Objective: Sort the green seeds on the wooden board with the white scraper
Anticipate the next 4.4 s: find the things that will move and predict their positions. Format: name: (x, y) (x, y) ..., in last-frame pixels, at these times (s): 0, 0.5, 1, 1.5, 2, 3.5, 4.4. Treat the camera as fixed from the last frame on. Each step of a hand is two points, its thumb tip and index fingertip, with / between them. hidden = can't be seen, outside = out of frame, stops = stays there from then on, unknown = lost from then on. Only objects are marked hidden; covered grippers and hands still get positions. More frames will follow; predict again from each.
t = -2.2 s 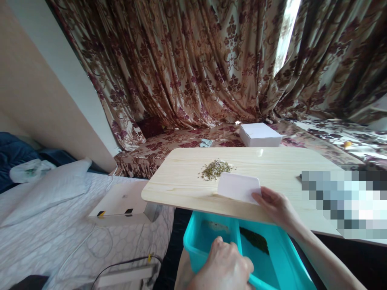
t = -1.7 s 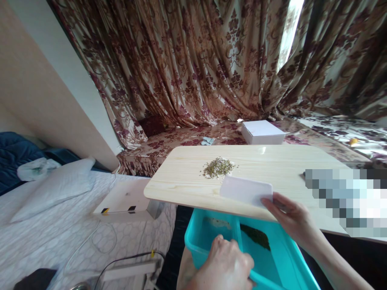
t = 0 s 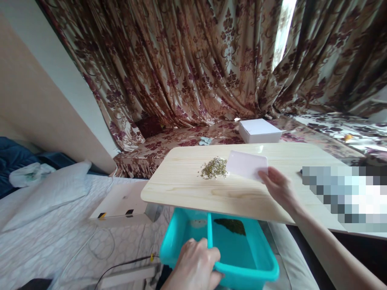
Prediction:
white plastic scraper: (247, 165) (243, 165) (245, 168) (243, 170) stops

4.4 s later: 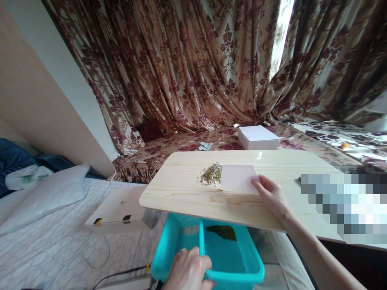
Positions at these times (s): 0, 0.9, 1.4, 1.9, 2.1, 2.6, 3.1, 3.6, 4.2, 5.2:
white plastic scraper: (239, 178) (237, 180) (237, 180) (242, 185) (238, 185) (231, 189) (227, 186) (226, 203) (248, 177) (242, 181)
teal two-compartment bin: (206, 252) (206, 252) (206, 252) (202, 249) (201, 248) (201, 249) (201, 249) (201, 249) (223, 257) (236, 260)
left hand: (209, 282)/(209, 279) (210, 282)/(208, 281) (209, 281)/(208, 280) (205, 276)/(204, 276) (205, 275)/(204, 274) (204, 274)/(203, 272) (204, 274)/(202, 273) (206, 274)/(204, 272) (230, 287)/(226, 283) (243, 288)/(237, 287)
right hand: (251, 181)/(251, 182) (250, 182)/(247, 182) (249, 182)/(247, 182) (255, 188)/(252, 188) (251, 188)/(247, 187) (245, 190)/(242, 193) (239, 190)/(236, 191) (240, 207)/(237, 211) (260, 185)/(258, 183) (255, 186)/(253, 187)

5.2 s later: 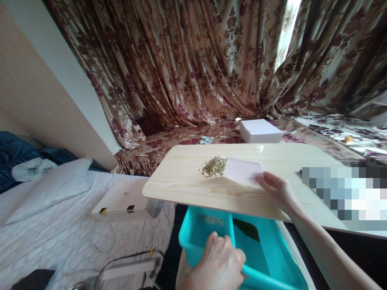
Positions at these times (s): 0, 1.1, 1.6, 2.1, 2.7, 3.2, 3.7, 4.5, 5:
white plastic scraper: (244, 172) (239, 174) (225, 167) (223, 168) (221, 170) (227, 172) (224, 171) (221, 175) (222, 174)
teal two-compartment bin: (236, 246) (225, 243) (198, 235) (200, 235) (199, 235) (196, 234) stops
left hand: (242, 269)/(236, 269) (228, 265)/(222, 265) (200, 253)/(195, 252) (204, 252)/(197, 251) (201, 253)/(197, 253) stops
right hand: (256, 177)/(254, 179) (251, 181)/(249, 180) (236, 172)/(235, 174) unknown

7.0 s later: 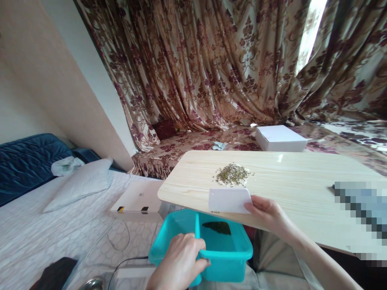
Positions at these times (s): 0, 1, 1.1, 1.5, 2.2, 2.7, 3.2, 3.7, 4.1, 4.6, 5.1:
white plastic scraper: (230, 201) (267, 181) (267, 182) (263, 182) (254, 199) (267, 178) (260, 179) (269, 179) (262, 182) (268, 184) (261, 190)
teal two-compartment bin: (202, 243) (242, 258) (242, 259) (241, 258) (224, 249) (262, 266) (261, 265) (261, 267) (260, 262) stops
left hand: (205, 262)/(202, 260) (249, 288)/(243, 284) (249, 287)/(242, 283) (247, 288)/(243, 282) (229, 273)/(224, 270) outside outside outside outside outside/(261, 289) outside/(259, 287)
right hand: (245, 204)/(242, 208) (282, 188)/(282, 190) (283, 188)/(281, 191) (279, 189)/(275, 189) (272, 203)/(266, 204) (283, 183)/(280, 184) (273, 185)/(271, 186) (284, 187)/(280, 187) (278, 188)/(276, 190) (285, 194)/(282, 195) (277, 197)/(273, 198)

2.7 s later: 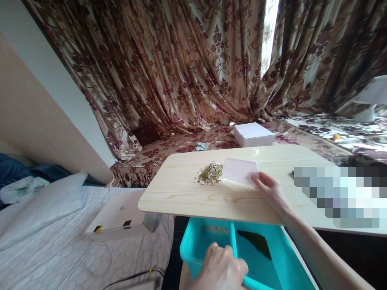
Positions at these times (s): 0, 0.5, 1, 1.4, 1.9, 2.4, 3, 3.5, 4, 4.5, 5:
white plastic scraper: (240, 172) (234, 174) (242, 172) (236, 176) (241, 178) (235, 183) (241, 186) (230, 198) (230, 194) (234, 182) (232, 183)
left hand: (248, 289)/(242, 280) (243, 285)/(239, 280) (243, 283)/(239, 280) (245, 285)/(238, 279) (246, 283)/(238, 277) (247, 286)/(237, 276) (247, 288)/(237, 278) (246, 287)/(239, 282) (243, 287)/(239, 281) stops
right hand: (252, 175)/(250, 176) (245, 178)/(244, 179) (254, 178)/(251, 179) (249, 180)/(247, 182) (254, 185)/(252, 186) (247, 188)/(245, 190) (255, 196)/(252, 194) (243, 207)/(242, 209) (244, 202)/(245, 207) (247, 190)/(247, 194) (245, 190)/(244, 194)

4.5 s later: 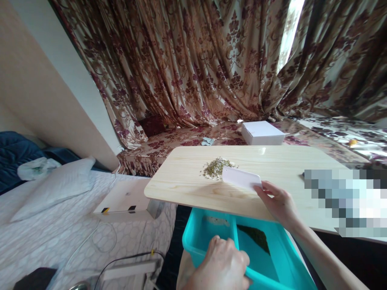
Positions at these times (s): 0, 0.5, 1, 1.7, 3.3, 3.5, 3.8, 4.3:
white plastic scraper: (242, 179) (239, 180) (237, 182) (232, 183) (232, 185) (246, 168) (250, 168) (247, 169)
teal two-compartment bin: (241, 247) (241, 247) (240, 247) (240, 248) (239, 248) (231, 244) (220, 240) (207, 235)
left hand: (246, 276)/(240, 273) (245, 276)/(241, 273) (245, 276)/(240, 273) (244, 275)/(240, 274) (242, 274)/(239, 275) (232, 273)/(230, 272) unknown
right hand: (256, 187)/(255, 192) (253, 187)/(251, 191) (251, 189)/(250, 193) (246, 190)/(249, 198) (246, 191)/(244, 193) (257, 176)/(254, 176) (263, 171)/(257, 173) (260, 173)/(255, 175)

